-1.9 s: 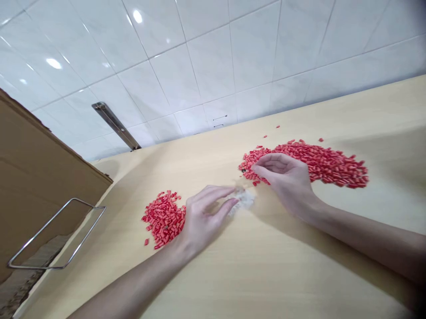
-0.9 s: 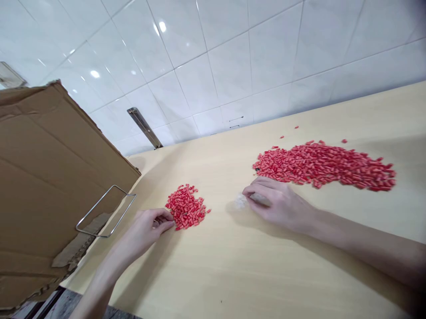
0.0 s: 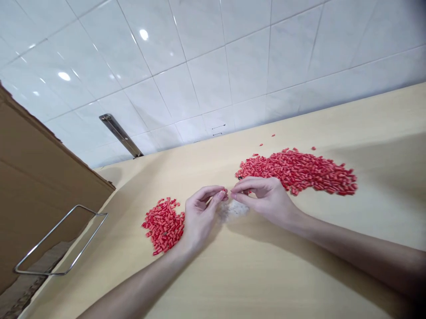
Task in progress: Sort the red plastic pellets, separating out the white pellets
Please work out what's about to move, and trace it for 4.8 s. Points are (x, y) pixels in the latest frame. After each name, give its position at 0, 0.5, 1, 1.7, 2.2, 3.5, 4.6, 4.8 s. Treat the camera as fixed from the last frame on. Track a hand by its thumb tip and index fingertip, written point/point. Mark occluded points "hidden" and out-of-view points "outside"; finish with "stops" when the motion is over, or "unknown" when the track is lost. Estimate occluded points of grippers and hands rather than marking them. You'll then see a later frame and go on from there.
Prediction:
left hand: (227, 193)/(224, 189) (227, 197)/(227, 191) (229, 200)/(226, 191) (230, 204)/(227, 197) (226, 196)/(223, 190) (229, 199)/(225, 194) stops
right hand: (233, 195)/(230, 195) (231, 197)/(226, 192) (231, 198)/(232, 191) (230, 202)/(233, 194) (232, 202)/(234, 187) (230, 204)/(234, 194) stops

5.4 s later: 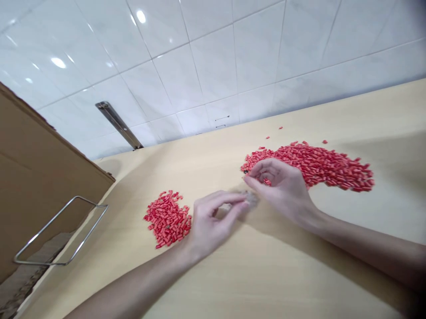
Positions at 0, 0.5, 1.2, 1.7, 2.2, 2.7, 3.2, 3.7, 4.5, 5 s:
red plastic pellet: hidden hidden (199, 185) (229, 194) (230, 192) (231, 192) (231, 194) (230, 192) (232, 195) (233, 196)
left hand: (247, 206)/(252, 200) (178, 184)/(183, 182) (199, 187)/(205, 185) (233, 197)/(229, 192) (233, 197)/(232, 190) (231, 198)/(233, 191) (232, 199)/(233, 194) (233, 197)/(231, 192) (235, 200)/(234, 195) (235, 201)/(234, 197)
right hand: (248, 179)/(252, 175) (239, 206)/(233, 209) (239, 202)/(235, 209) (240, 194)/(236, 195) (239, 197)/(236, 194) (237, 198)/(238, 195) (238, 199)/(241, 194) (241, 188)/(243, 184) (239, 196)/(237, 201) (239, 197)/(237, 202)

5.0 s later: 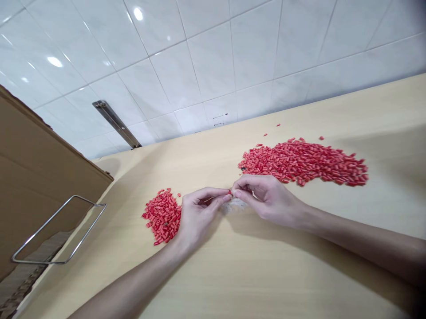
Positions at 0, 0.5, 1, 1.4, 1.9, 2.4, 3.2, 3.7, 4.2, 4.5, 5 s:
left hand: (232, 197)/(231, 193) (231, 195)/(229, 190) (232, 198)/(227, 185) (183, 187)/(191, 188) (180, 196)/(187, 200) (223, 192)/(229, 189) (226, 196)/(224, 187) (228, 197)/(225, 194) (228, 198)/(227, 194) stops
right hand: (235, 193)/(233, 198) (236, 189)/(229, 193) (235, 188)/(231, 188) (246, 177)/(242, 169) (236, 199)/(229, 201) (237, 192)/(234, 195) (239, 186)/(228, 187) (236, 193)/(236, 196) (238, 190)/(234, 188) (238, 189)/(231, 191) (235, 194)/(231, 195)

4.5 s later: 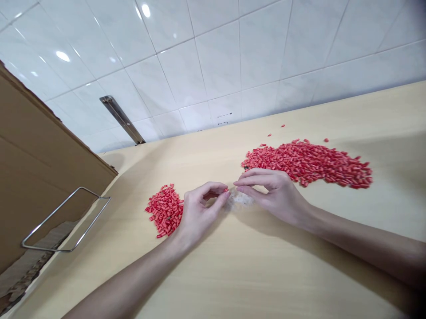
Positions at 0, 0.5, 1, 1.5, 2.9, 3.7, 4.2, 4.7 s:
left hand: (229, 195)/(229, 191) (229, 194)/(231, 189) (231, 195)/(232, 192) (232, 198)/(235, 192) (231, 197)/(233, 193) (227, 193)/(227, 184) (205, 195)/(205, 195) (200, 209)/(200, 216)
right hand: (241, 186)/(234, 189) (237, 191)/(234, 192) (237, 191)/(232, 191) (236, 196)/(233, 191) (237, 191)/(235, 195) (254, 162)/(255, 164) (236, 198)/(236, 196) (239, 191)/(232, 195)

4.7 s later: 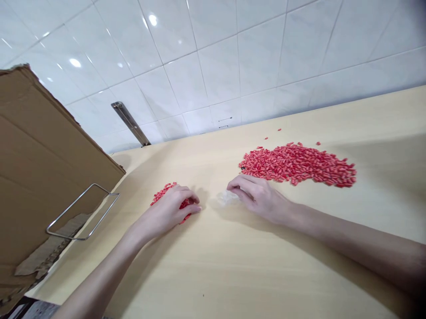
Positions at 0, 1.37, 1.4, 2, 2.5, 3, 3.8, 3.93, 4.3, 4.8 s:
red plastic pellet: (200, 207) (223, 187) (223, 187) (225, 188) (226, 189) (226, 189) hidden hidden hidden hidden
left hand: (199, 203)/(199, 210) (225, 190)/(226, 186) (225, 190)/(226, 185) (225, 191)/(228, 188) (227, 193)/(228, 189) (227, 193)/(227, 190) (224, 189)/(222, 181) (218, 185)/(218, 179) (196, 195)/(197, 198) (191, 191)/(194, 195)
right hand: (234, 188)/(228, 191) (233, 186)/(228, 188) (233, 186)/(228, 188) (232, 190)/(230, 187) (231, 192)/(232, 184) (232, 190)/(235, 184) (247, 165)/(255, 163) (249, 162)/(257, 159) (234, 197)/(227, 197) (237, 190)/(230, 194)

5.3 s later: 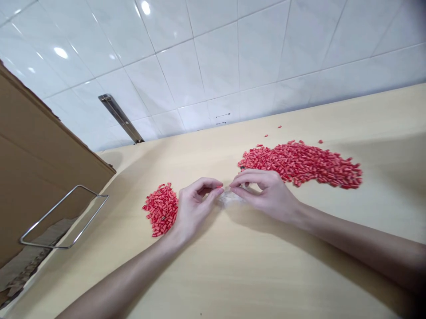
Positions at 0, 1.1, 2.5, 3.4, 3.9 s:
red plastic pellet: (220, 186) (221, 191) (226, 191) (229, 184) hidden
left hand: (224, 189)/(223, 186) (225, 195)/(225, 187) (226, 197)/(229, 191) (228, 199)/(225, 185) (194, 187)/(195, 184)
right hand: (235, 188)/(230, 191) (234, 190)/(224, 192) (233, 196)/(233, 180) (235, 184)/(242, 179) (237, 193)/(234, 190)

